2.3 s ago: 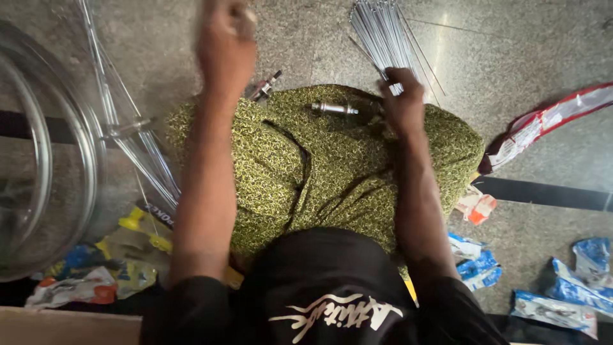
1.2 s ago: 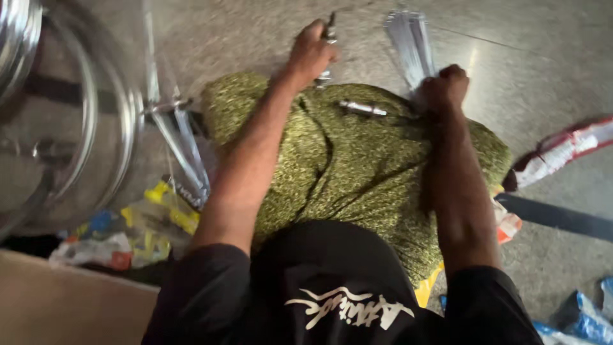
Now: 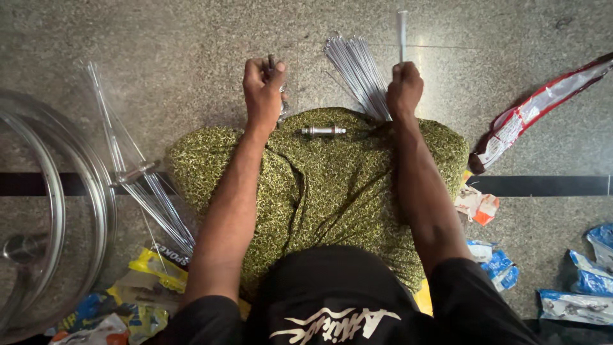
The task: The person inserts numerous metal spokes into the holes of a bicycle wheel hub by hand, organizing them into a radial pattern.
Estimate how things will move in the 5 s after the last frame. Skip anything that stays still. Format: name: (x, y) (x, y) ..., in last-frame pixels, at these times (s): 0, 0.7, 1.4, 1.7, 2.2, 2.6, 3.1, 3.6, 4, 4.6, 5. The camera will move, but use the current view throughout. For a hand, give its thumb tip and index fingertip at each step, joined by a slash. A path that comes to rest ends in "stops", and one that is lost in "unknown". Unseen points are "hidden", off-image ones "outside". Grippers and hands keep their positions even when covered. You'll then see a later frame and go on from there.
bicycle wheel hub with dark axle: (277, 88) (277, 79) (292, 48) (279, 37) (264, 30) (274, 32) (273, 34) (288, 36) (267, 34) (283, 44) (286, 44)
bunch of metal spokes: (403, 53) (499, 76) (432, 178) (460, 104) (447, 92) (437, 96) (434, 93) (364, 78) (450, 93) (439, 99) (439, 98)
left hand: (284, 66)/(273, 69) (289, 62)/(283, 64) (338, 54)/(331, 45) (314, 40)/(327, 31) (308, 40)/(317, 28) (317, 42)/(323, 32) (318, 43)/(324, 32) (318, 39)/(336, 29) (308, 50)/(314, 40) (328, 51)/(328, 40) (332, 49)/(329, 37)
right hand: (397, 65)/(396, 69) (461, 91)/(451, 89) (398, 179)/(392, 181) (408, 110)/(409, 92) (407, 74)/(411, 62) (404, 81)/(410, 62) (405, 77)/(403, 60) (361, 79)/(358, 72) (443, 83)/(433, 61) (420, 85)/(417, 65) (417, 81)/(414, 58)

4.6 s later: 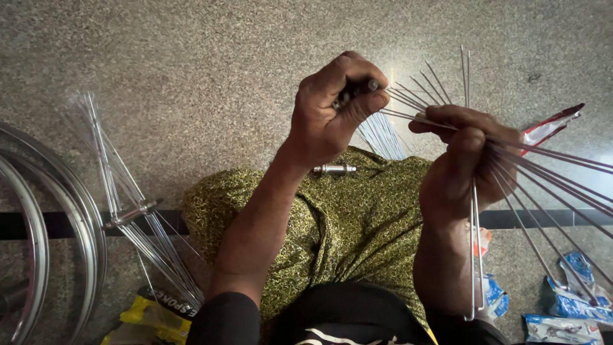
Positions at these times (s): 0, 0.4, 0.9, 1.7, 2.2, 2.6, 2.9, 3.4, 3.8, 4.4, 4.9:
bicycle wheel hub with dark axle: (356, 93) (358, 92) (356, 94) (355, 90) (352, 83) (355, 83) (354, 85) (358, 82) (349, 79) (346, 85) (336, 82)
bunch of metal spokes: (493, 149) (496, 149) (410, 131) (484, 142) (480, 125) (487, 138) (479, 134) (390, 116) (483, 141) (401, 128) (510, 157)
left hand: (386, 98)/(382, 87) (387, 96)/(382, 85) (385, 98)/(375, 85) (380, 95)/(374, 88) (374, 90)/(375, 79) (377, 89)/(377, 81) (377, 91)/(377, 83) (376, 83)/(381, 77) (363, 87)/(374, 77) (375, 85)/(368, 81) (361, 87)/(358, 83)
right hand: (479, 136)/(467, 117) (479, 133)/(468, 112) (394, 112)/(396, 114) (462, 127)/(454, 109) (432, 104)/(425, 100) (468, 123)/(449, 109) (451, 115)/(435, 106) (403, 122)/(396, 122) (460, 128)/(439, 109) (392, 109)/(393, 107) (490, 153)/(472, 154)

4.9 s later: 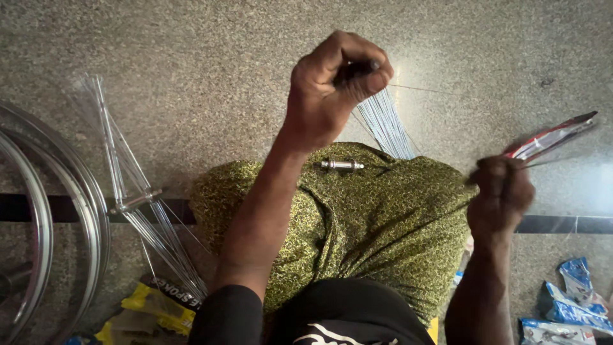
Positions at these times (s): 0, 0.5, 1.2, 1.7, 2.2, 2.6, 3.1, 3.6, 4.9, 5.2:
bicycle wheel hub with dark axle: (357, 74) (349, 70) (353, 73) (357, 71) (361, 76) (365, 74) (366, 77) (367, 73) (373, 71) (368, 68)
bunch of metal spokes: (522, 160) (519, 202) (495, 171) (482, 157) (474, 148) (496, 129) (447, 128) (493, 128) (491, 118) (378, 78)
left hand: (383, 80)/(379, 75) (377, 76)/(371, 72) (385, 76)/(377, 66) (390, 75)/(379, 66) (392, 78)/(381, 71) (393, 81)/(390, 70) (392, 83)/(390, 73) (392, 80)/(394, 67) (392, 80)/(403, 66) (386, 77)/(399, 65)
right hand: (502, 155)/(483, 155) (491, 201)/(467, 200) (459, 146)/(446, 122) (432, 126)/(420, 109) (405, 110)/(396, 103) (462, 108)/(436, 97) (402, 104)/(397, 110) (455, 108)/(429, 102) (441, 97)/(415, 96) (397, 107)/(392, 109)

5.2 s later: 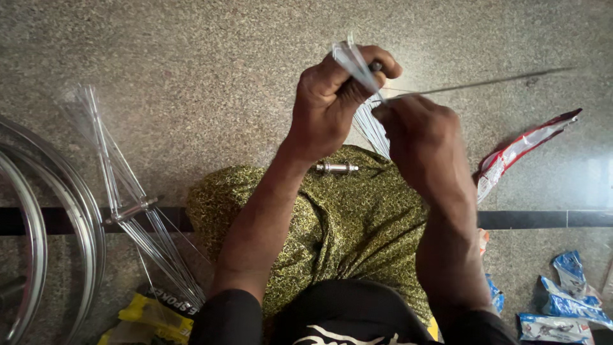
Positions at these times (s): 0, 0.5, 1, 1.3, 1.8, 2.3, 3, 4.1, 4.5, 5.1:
bunch of metal spokes: (372, 84) (507, 113) (509, 92) (416, 57) (508, 73) (491, 58) (479, 55) hidden hidden hidden
left hand: (379, 83)/(391, 71) (384, 87)/(396, 76) (387, 86)/(398, 79) (389, 87)/(397, 77) (388, 87)/(399, 79) (387, 89)/(400, 81) (385, 82)/(395, 77) (386, 78)/(381, 68) (386, 73)/(382, 63) (379, 71)/(375, 61)
right hand: (390, 111)/(387, 113) (505, 112)/(459, 106) (502, 84)/(460, 89) (421, 66)/(413, 77) (505, 74)/(471, 79) (451, 59)/(435, 76) (475, 53)/(450, 59) (379, 123)/(387, 110) (378, 124)/(378, 126) (377, 123)/(375, 126)

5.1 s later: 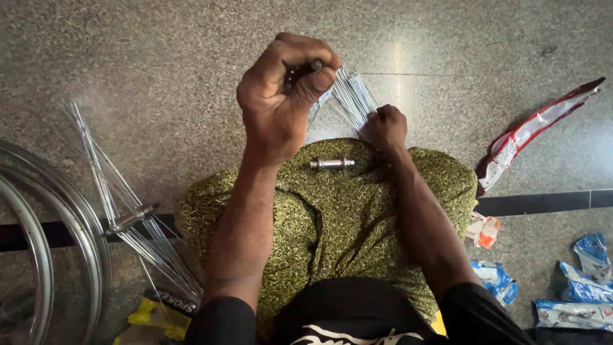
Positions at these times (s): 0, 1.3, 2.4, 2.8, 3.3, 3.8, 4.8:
bicycle wheel hub with dark axle: (304, 74) (309, 77) (318, 90) (308, 78) (306, 77) (322, 95) (347, 90)
bunch of metal spokes: hidden (400, 91) (410, 105) (397, 124) (454, 84) (440, 186) (508, 156)
left hand: (329, 77)/(327, 65) (333, 78)/(338, 64) (343, 95)/(343, 80) (332, 83)/(333, 70) (333, 80)/(331, 67) (350, 102)/(347, 84) (371, 92)/(363, 82)
right hand: (372, 113)/(371, 116) (400, 96)/(396, 93) (413, 127)/(414, 123) (391, 111)/(390, 110) (430, 102)/(421, 99) (409, 199)/(402, 192) (490, 139)/(479, 116)

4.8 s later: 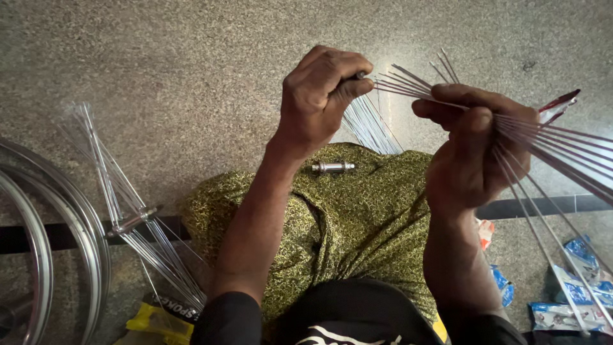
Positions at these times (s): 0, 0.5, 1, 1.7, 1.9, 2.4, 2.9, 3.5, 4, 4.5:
bicycle wheel hub with dark axle: (352, 80) (353, 81) (354, 82) (358, 83) (361, 84) (363, 87) (361, 80) (361, 82) (353, 77) (331, 79)
bunch of metal spokes: (503, 129) (494, 122) (489, 108) (527, 81) (510, 90) (505, 60) (404, 72) (493, 64) (402, 57) (496, 121)
left hand: (375, 81)/(367, 72) (377, 85)/(367, 71) (376, 86)/(368, 71) (379, 88)/(376, 75) (378, 91)/(376, 77) (379, 92)/(379, 78) (374, 83)/(372, 73) (377, 82)/(379, 74) (364, 77)/(373, 67) (354, 79)/(356, 78)
right hand: (486, 115)/(476, 96) (481, 109)/(469, 91) (457, 85)/(440, 78) (514, 69)/(483, 68) (484, 80)/(459, 75) (477, 53)/(453, 56) (394, 86)/(397, 93) (470, 55)/(447, 64) (401, 72)/(399, 78) (469, 109)/(458, 120)

